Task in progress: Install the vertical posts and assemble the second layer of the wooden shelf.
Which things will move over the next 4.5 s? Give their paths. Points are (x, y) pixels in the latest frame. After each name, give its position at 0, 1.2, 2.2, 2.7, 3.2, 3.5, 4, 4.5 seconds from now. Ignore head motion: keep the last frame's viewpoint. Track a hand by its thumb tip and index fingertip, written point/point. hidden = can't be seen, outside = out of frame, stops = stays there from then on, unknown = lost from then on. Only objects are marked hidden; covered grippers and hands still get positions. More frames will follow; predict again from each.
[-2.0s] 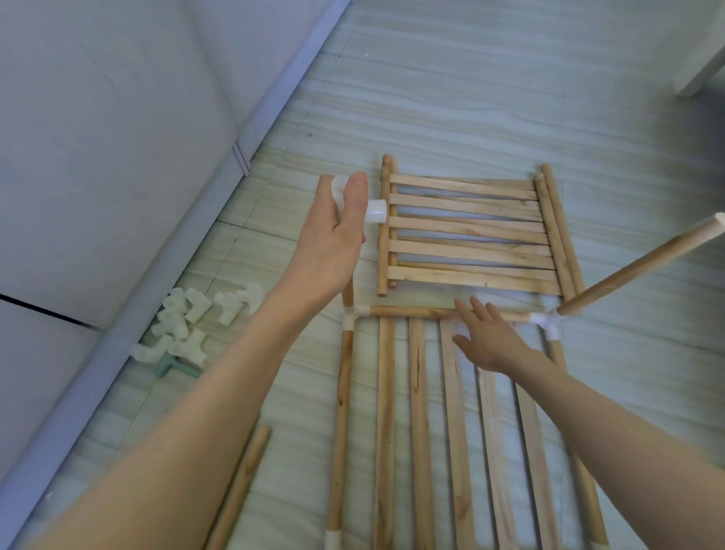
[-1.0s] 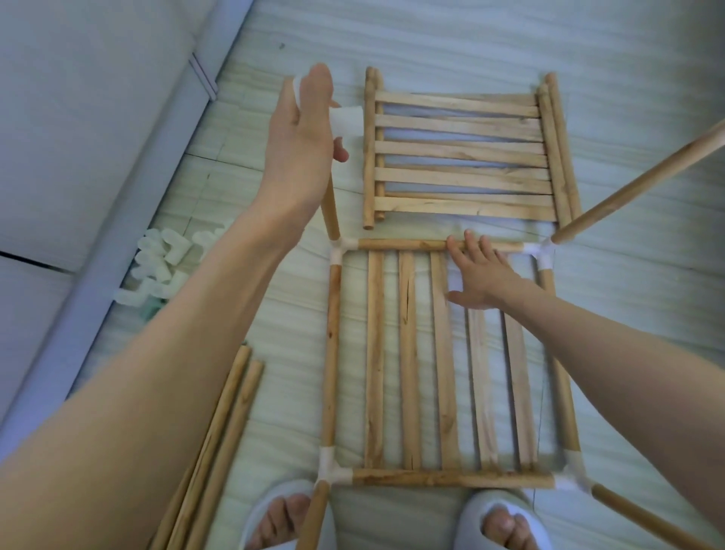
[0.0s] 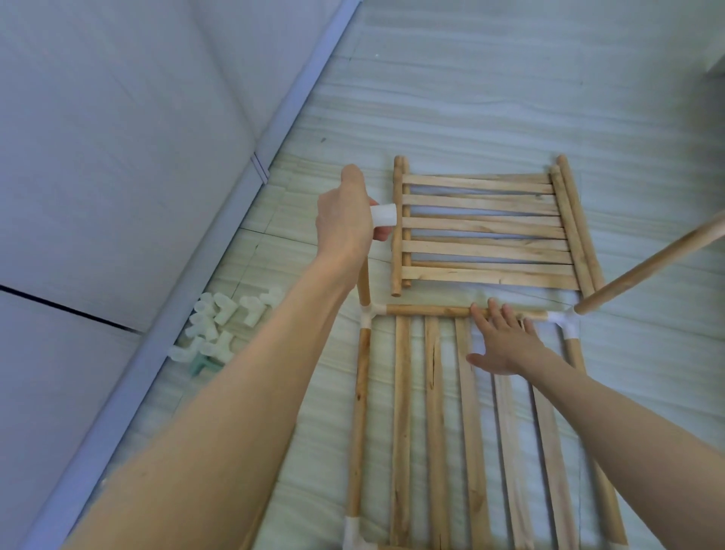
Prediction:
white plastic corner connector: (379, 215) (358, 216) stops
round wooden rod: hidden (268, 423) (371, 377) (427, 404) (468, 397) stops
slatted wooden shelf panel: (485, 229) (485, 229) (485, 229) (485, 229) (485, 229) (479, 232) (509, 192) outside
left hand: (350, 180)/(370, 206) (298, 449)/(271, 433) (337, 295)/(341, 291) (350, 327)/(356, 321) (375, 362)/(366, 325) (364, 372)/(361, 333) (342, 335)/(339, 321) (228, 88)/(285, 115)
right hand: (466, 351)/(474, 300) (400, 398)/(404, 343) (374, 349)/(365, 382) (407, 396)/(412, 399) (439, 304)/(447, 282) (438, 279)/(440, 262) (437, 191)/(449, 185) (514, 160)/(512, 118)

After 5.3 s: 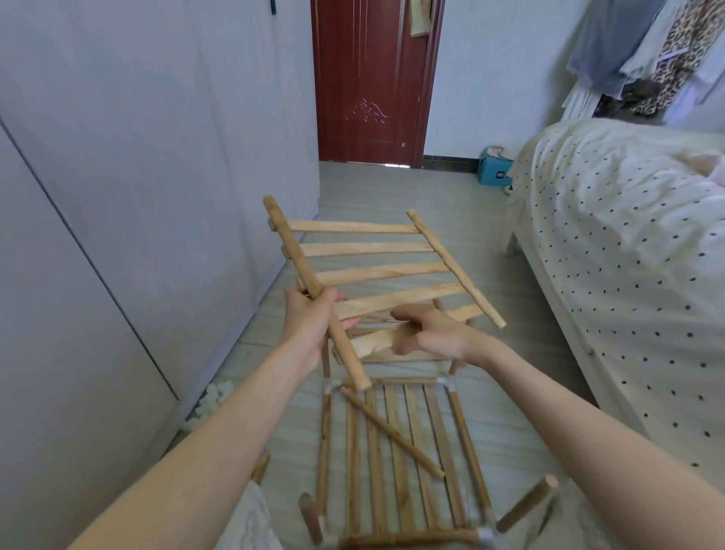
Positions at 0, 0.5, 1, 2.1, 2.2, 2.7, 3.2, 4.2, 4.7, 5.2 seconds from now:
white plastic corner connector: (324, 312) (324, 312) (324, 312) (324, 312) (324, 312) (324, 309) (322, 310) (319, 310) (310, 311) (308, 310)
slatted wooden shelf panel: (379, 278) (394, 256) (416, 330) (425, 387) (429, 388) (422, 392) (422, 393) (410, 397) (406, 390) (406, 389)
left hand: (338, 292)/(321, 286) (396, 299)/(368, 287) (310, 285)/(322, 285) (331, 333)/(333, 339) (314, 322)/(307, 322) (321, 309)/(316, 302) (320, 317)/(314, 303) (356, 326)/(311, 306) (347, 328)/(304, 314) (330, 304)/(315, 321)
right hand: (390, 342)/(389, 316) (418, 260)/(424, 275) (414, 298)/(437, 308) (441, 349)/(445, 356) (443, 352)/(449, 354) (439, 354)/(445, 353) (439, 357)/(448, 353) (422, 361)/(429, 362) (417, 355)/(421, 360) (415, 350)/(421, 359)

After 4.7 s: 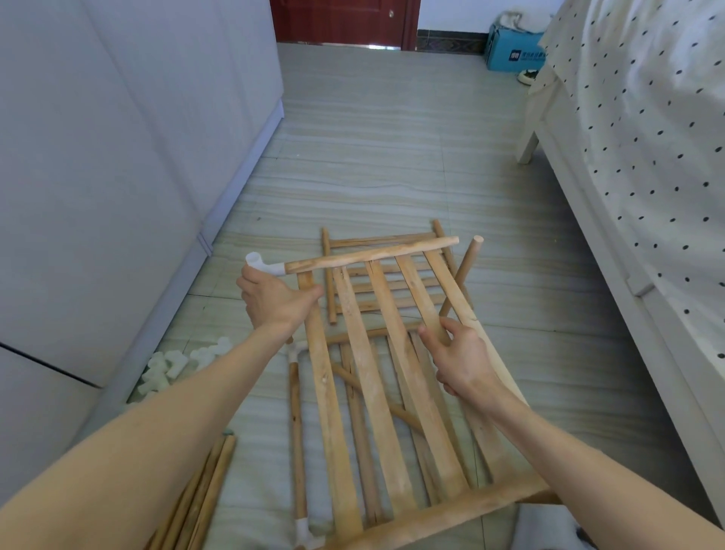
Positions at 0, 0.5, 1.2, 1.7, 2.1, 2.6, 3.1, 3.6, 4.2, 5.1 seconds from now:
white plastic corner connector: (262, 265) (258, 266) (244, 308) (247, 312) (248, 311) (255, 311) (258, 307) (240, 311) stops
round wooden rod: (393, 408) (393, 408) (393, 408) (393, 408) (393, 408) (393, 408) (345, 392) (323, 447) (341, 450) (312, 449)
slatted wooden shelf panel: (406, 372) (404, 370) (410, 350) (408, 348) (407, 345) (412, 340) (421, 338) (404, 343) (404, 360) (404, 360)
left hand: (320, 286)/(256, 268) (289, 254)/(273, 277) (260, 248)/(291, 277) (250, 248)/(264, 281) (278, 267)/(288, 281) (254, 291)/(272, 288) (238, 294)/(275, 300) (232, 319)/(247, 294) (234, 340)/(254, 301) (230, 362)/(245, 293)
right hand: (422, 323)/(426, 327) (419, 317)/(426, 325) (409, 301)/(412, 317) (404, 299)/(405, 312) (409, 309)/(414, 307) (304, 415)/(303, 385) (333, 394)/(334, 383) (284, 380)/(288, 402) (290, 375)/(297, 401) (263, 364)/(257, 390)

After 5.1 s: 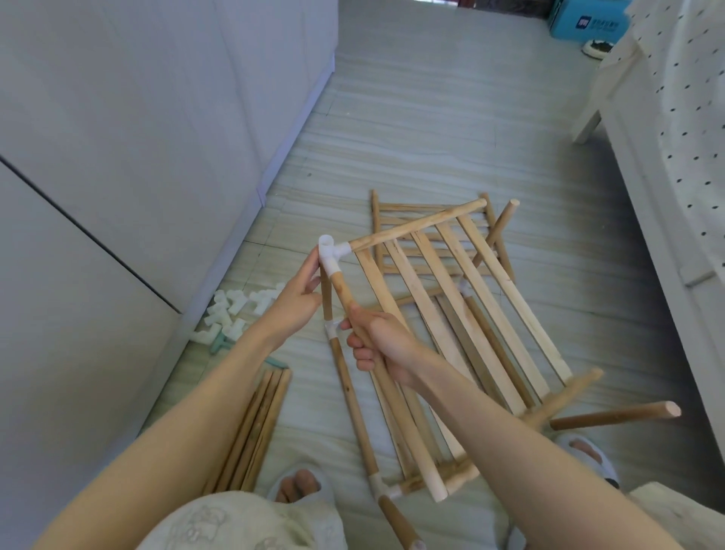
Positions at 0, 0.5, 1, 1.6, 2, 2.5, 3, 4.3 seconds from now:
round wooden rod: (385, 381) (389, 380) (374, 355) (380, 361) (400, 420) stops
white plastic corner connector: hidden (233, 338) (235, 331) (257, 318) (343, 303) (523, 330) (512, 375) (419, 520)
left hand: (312, 300)/(331, 239) (252, 396)/(255, 375) (225, 344)/(224, 316) (257, 321)/(256, 312) (345, 307)/(341, 295) (545, 357)/(555, 316) (542, 416)/(553, 377) (381, 506)/(386, 463)
right hand: (349, 303)/(342, 325) (355, 336)/(354, 299) (326, 260)/(314, 231) (332, 267)/(319, 231) (382, 313)/(375, 290) (611, 354)/(583, 376) (550, 392)/(529, 383) (446, 545)/(440, 524)

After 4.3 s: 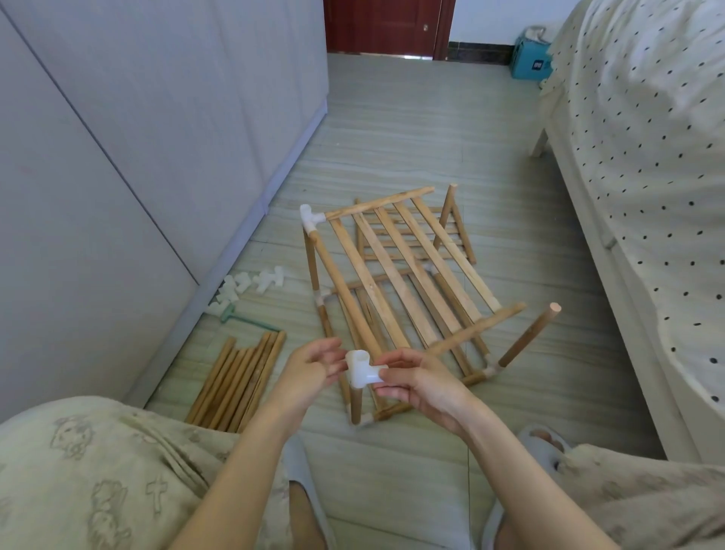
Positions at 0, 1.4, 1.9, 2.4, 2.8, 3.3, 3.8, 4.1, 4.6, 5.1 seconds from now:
round wooden rod: (344, 294) (344, 294) (344, 294) (400, 319) (421, 333) (421, 322) (421, 323) (425, 324) (421, 320) (383, 312)
slatted wooden shelf panel: (416, 266) (416, 266) (416, 266) (416, 266) (416, 266) (416, 266) (416, 266) (416, 266) (416, 266) (389, 275)
white plastic corner connector: (361, 369) (354, 386) (371, 378) (509, 385) (532, 367) (531, 365) (518, 365) (518, 371) (495, 372) (418, 383)
wooden shelf base with posts: (402, 338) (402, 338) (402, 338) (411, 342) (434, 328) (434, 328) (434, 328) (434, 328) (434, 328) (419, 332)
left hand: (335, 362)/(342, 341) (352, 362)/(354, 371) (362, 372)/(358, 358) (454, 371)/(474, 334) (489, 366)/(498, 357) (472, 349)/(491, 335) (479, 357)/(493, 346) (484, 360)/(482, 354) (484, 380)/(478, 360) (432, 411)/(403, 379)
right hand: (376, 376)/(372, 363) (358, 389)/(359, 392) (366, 399)/(372, 378) (489, 382)/(498, 383) (527, 351)/(524, 346) (526, 353)/(521, 344) (512, 352)/(507, 346) (569, 329)/(513, 334) (515, 326)/(497, 338) (443, 351)/(437, 366)

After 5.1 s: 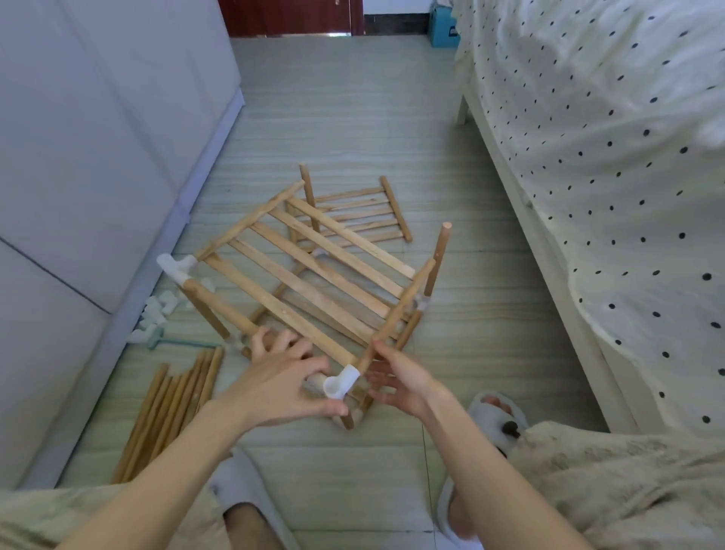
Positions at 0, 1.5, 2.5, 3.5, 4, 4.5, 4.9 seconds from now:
round wooden rod: (247, 327) (163, 297) stops
slatted wooden shelf panel: (315, 270) (353, 262) (372, 261) (386, 273) (389, 265) (388, 255) (391, 254)
white plastic corner connector: (338, 383) (263, 358) (260, 351) (273, 345) (281, 349) (325, 354) (328, 356)
wooden shelf base with posts: (334, 329) (350, 332) stops
left hand: (348, 413)/(328, 379) (283, 354)/(281, 350) (279, 347)/(275, 336) (281, 343)/(272, 325) (300, 351)/(293, 328) (319, 304)/(323, 332) (331, 313)/(325, 334)
right hand: (370, 341)/(366, 357) (314, 351)/(315, 353) (320, 354)/(324, 343) (322, 359)/(324, 354) (335, 356)/(338, 345) (407, 332)/(415, 335) (455, 281)/(435, 295)

